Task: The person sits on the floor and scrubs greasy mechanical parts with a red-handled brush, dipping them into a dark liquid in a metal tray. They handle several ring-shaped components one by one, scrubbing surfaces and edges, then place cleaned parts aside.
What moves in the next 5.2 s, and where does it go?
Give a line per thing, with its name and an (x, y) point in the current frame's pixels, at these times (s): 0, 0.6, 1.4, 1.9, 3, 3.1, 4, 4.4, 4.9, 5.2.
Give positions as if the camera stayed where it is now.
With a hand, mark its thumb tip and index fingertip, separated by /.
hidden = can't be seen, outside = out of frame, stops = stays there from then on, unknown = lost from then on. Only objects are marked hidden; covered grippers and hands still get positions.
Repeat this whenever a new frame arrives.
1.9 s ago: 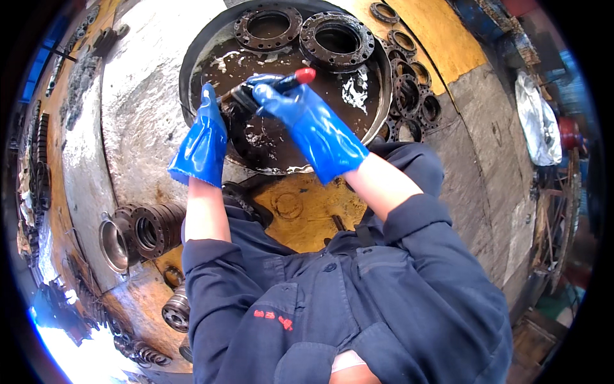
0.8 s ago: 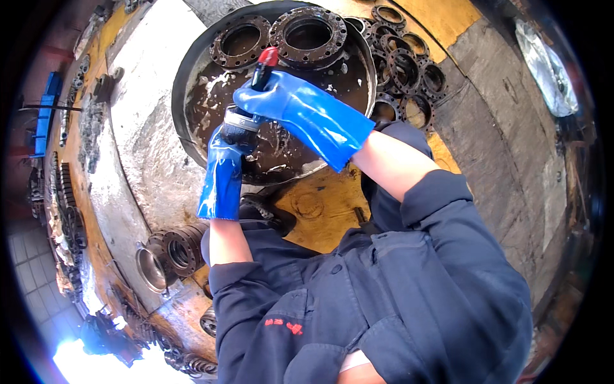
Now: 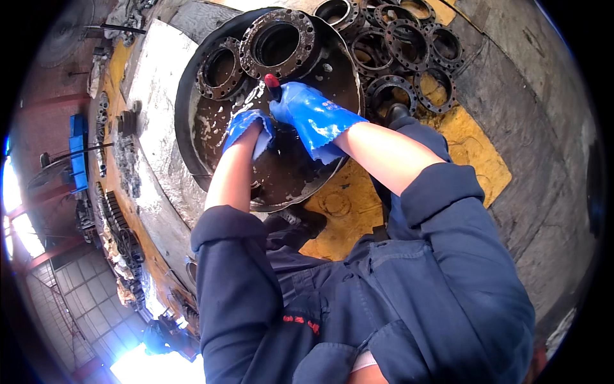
red-tipped cleaning brush: (276, 96) (218, 153) (283, 101) (241, 118) (278, 100) (275, 93) (259, 98) (243, 102) (282, 109) (246, 127)
dark metal flange ring with bolt holes: (261, 152) (242, 183) (250, 159) (246, 167) (263, 170) (256, 172) (251, 157) (247, 161) (245, 159) (240, 171)
left hand: (268, 124)/(261, 121) (247, 167)/(235, 154) (249, 172)/(240, 157) (250, 172)/(239, 157) (261, 139)/(254, 131) (263, 139)/(256, 132) (250, 166)/(241, 159) (249, 167)/(237, 155) (237, 169)/(230, 160) (235, 175)/(231, 158)
right hand: (277, 108)/(280, 100) (210, 167)/(218, 157) (277, 103)/(288, 101) (233, 129)/(246, 132) (270, 104)/(281, 106) (265, 100)/(276, 101) (249, 96)/(260, 102) (234, 109)/(240, 116) (274, 117)/(285, 118) (235, 133)/(239, 140)

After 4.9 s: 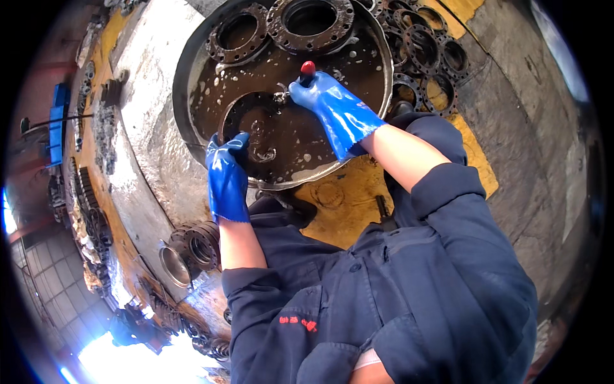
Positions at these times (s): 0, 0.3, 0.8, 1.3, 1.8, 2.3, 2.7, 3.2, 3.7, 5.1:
red-tipped cleaning brush: (301, 84) (270, 88) (295, 85) (302, 84) (278, 118) (282, 131) (279, 133) (274, 119) (280, 117) (275, 143)
left hand: (243, 138)/(235, 128) (243, 143)/(240, 123) (248, 143)/(241, 123) (249, 128)/(246, 115) (224, 126)/(241, 120) (225, 132)/(222, 114) (223, 135)/(223, 110) (229, 131)/(226, 108) (232, 126)/(228, 108) (224, 133)/(223, 110)
right hand: (292, 89)/(301, 93) (257, 92)/(258, 102) (287, 86)/(285, 89) (298, 95)/(296, 91) (288, 117)/(268, 112) (272, 136)/(280, 142) (274, 119)/(275, 127) (275, 121)/(261, 112) (288, 115)/(265, 111) (280, 143)/(256, 140)

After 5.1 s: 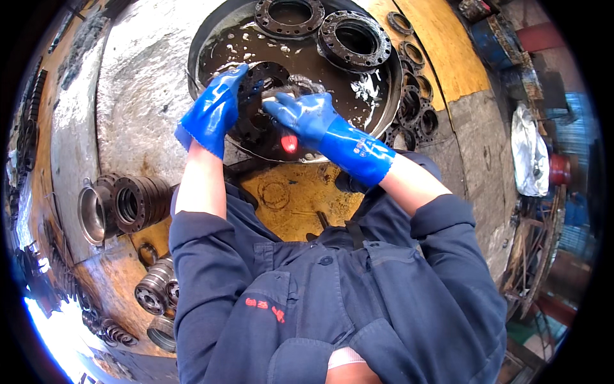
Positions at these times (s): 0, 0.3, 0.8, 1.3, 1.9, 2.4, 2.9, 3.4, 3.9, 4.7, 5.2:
red-tipped cleaning brush: (282, 117) (284, 97) (303, 100) (299, 58) (323, 90) (316, 64) (335, 78) (336, 67) (297, 70) (328, 71) (309, 69)
dark metal flange ring with bolt holes: (259, 104) (259, 104) (262, 101) (251, 100) (271, 102) (256, 110) (278, 102) (264, 108) (233, 122) (263, 98) (255, 99)
left hand: (232, 86)/(243, 66) (234, 83)/(247, 66) (244, 76)/(244, 64) (214, 60)/(241, 73) (268, 85)/(268, 80) (264, 110)/(266, 86) (273, 99)/(269, 76) (282, 94)/(275, 85) (244, 103)/(240, 86) (251, 102)/(249, 89) (249, 94)/(245, 86)
right hand: (285, 120)/(267, 105) (294, 96)/(273, 82) (296, 97)/(288, 94) (294, 51)/(287, 61) (318, 86)/(311, 92) (309, 56)/(305, 71) (329, 81)/(328, 78) (338, 62)/(332, 67) (300, 60)/(292, 75) (320, 68)/(317, 76) (302, 67)/(297, 76)

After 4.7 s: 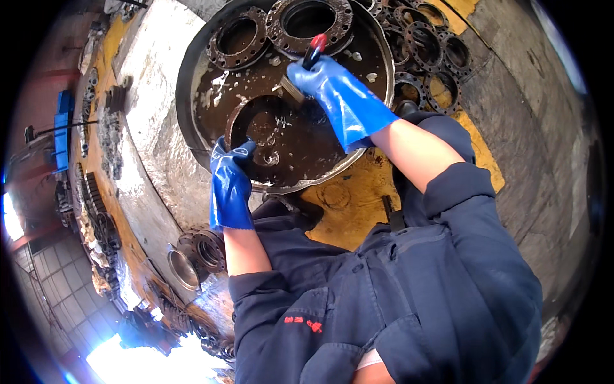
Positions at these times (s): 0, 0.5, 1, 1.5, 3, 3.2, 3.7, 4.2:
red-tipped cleaning brush: (301, 72) (281, 84) (276, 132) (295, 115) (273, 125) (296, 113) (286, 140) (311, 77)
left hand: (249, 146)/(243, 133) (242, 141)/(240, 132) (220, 129)/(237, 122) (230, 125)/(243, 121) (232, 136)/(239, 124) (225, 132)/(240, 126) (232, 141)/(230, 125) (244, 133)/(245, 128)
right hand: (290, 76)/(296, 83) (272, 87)/(277, 96) (272, 139)/(261, 131) (287, 131)/(294, 125) (279, 122)/(257, 121) (290, 121)/(287, 112) (277, 129)/(276, 135) (308, 70)/(296, 78)

